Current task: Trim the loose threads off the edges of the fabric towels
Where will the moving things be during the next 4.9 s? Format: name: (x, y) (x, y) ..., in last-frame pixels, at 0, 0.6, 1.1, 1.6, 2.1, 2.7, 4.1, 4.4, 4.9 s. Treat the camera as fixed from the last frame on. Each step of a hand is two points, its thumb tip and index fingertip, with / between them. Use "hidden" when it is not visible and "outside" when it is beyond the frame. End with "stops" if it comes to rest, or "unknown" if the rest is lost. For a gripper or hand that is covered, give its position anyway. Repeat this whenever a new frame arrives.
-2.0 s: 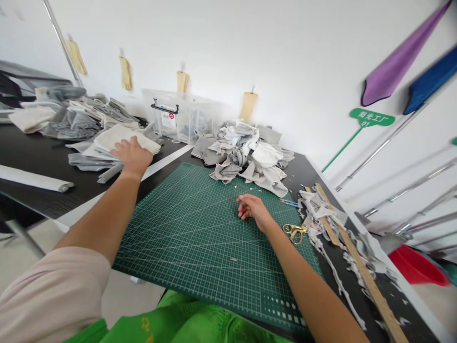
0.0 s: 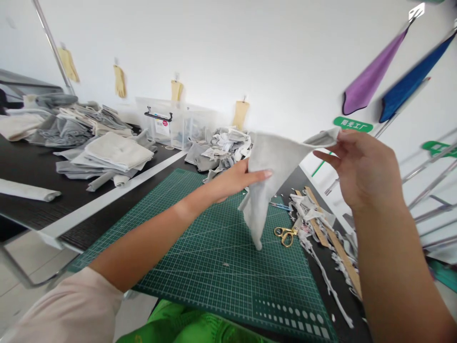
light grey fabric towel: (270, 176) (267, 184) (262, 189) (285, 157) (267, 187) (276, 180) (241, 253) (240, 255) (240, 260)
left hand: (273, 172)/(274, 168) (278, 143)/(276, 146) (278, 134)/(279, 144) (262, 108)/(266, 112) (254, 134)/(251, 139) (234, 154)/(236, 151) (222, 194)/(224, 192) (226, 193)/(229, 194) (224, 193)/(227, 190)
right hand: (339, 136)/(336, 137) (317, 161)/(303, 159) (315, 201)/(305, 186) (366, 154)/(376, 158) unknown

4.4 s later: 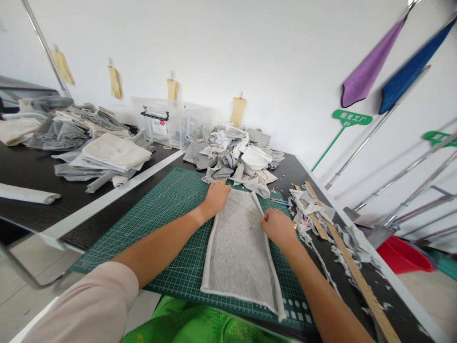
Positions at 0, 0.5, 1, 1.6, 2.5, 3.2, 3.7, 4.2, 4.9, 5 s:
small blue thread snips: (280, 201) (280, 201) (280, 201) (280, 201) (280, 201) (280, 201) (281, 202) (279, 203) (233, 178) (233, 181)
left hand: (225, 190)/(228, 191) (223, 190)/(226, 187) (225, 189)/(227, 189) (215, 188)/(214, 185) (230, 184)/(228, 186) (225, 181)/(224, 182) stops
right hand: (267, 217)/(268, 220) (271, 223)/(270, 221) (270, 224)/(271, 222) (270, 223)/(271, 222) (269, 223)/(270, 222) (274, 215)/(272, 217) (284, 206)/(285, 203) (283, 209)/(284, 209) (237, 179)/(232, 184) (237, 179)/(232, 184)

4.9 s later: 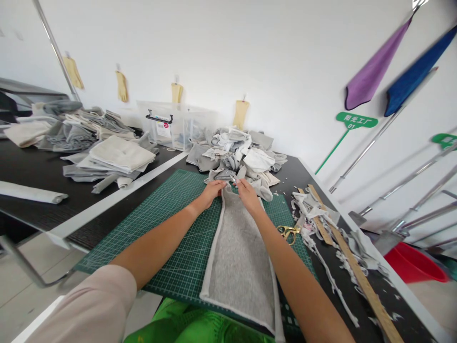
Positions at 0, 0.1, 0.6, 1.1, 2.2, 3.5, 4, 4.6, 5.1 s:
small blue thread snips: (235, 180) (235, 184) (234, 190) (233, 190) (231, 193) stops
right hand: (238, 181)/(234, 187) (239, 182)/(234, 186) (239, 189)/(236, 197) (237, 191)/(235, 198) (233, 193)/(233, 198) stops

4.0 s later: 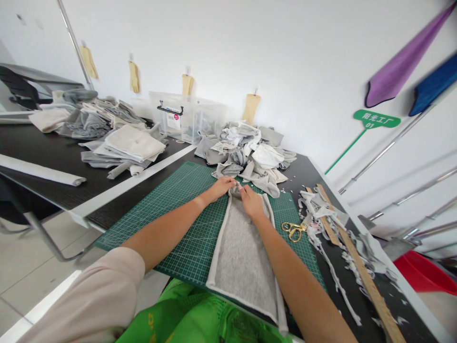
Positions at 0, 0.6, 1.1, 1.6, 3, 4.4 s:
small blue thread snips: (239, 188) (239, 187) (239, 187) (243, 186) (269, 198) (279, 198)
left hand: (238, 183)/(236, 186) (238, 182)/(236, 186) (238, 183)/(236, 186) (238, 182)/(237, 185) (236, 189)/(242, 188) (271, 196)/(270, 197)
right hand: (241, 188)/(241, 193) (241, 187)/(241, 192) (241, 188)/(241, 193) (246, 184)/(244, 193) (267, 200)/(269, 204) (275, 196)/(274, 200)

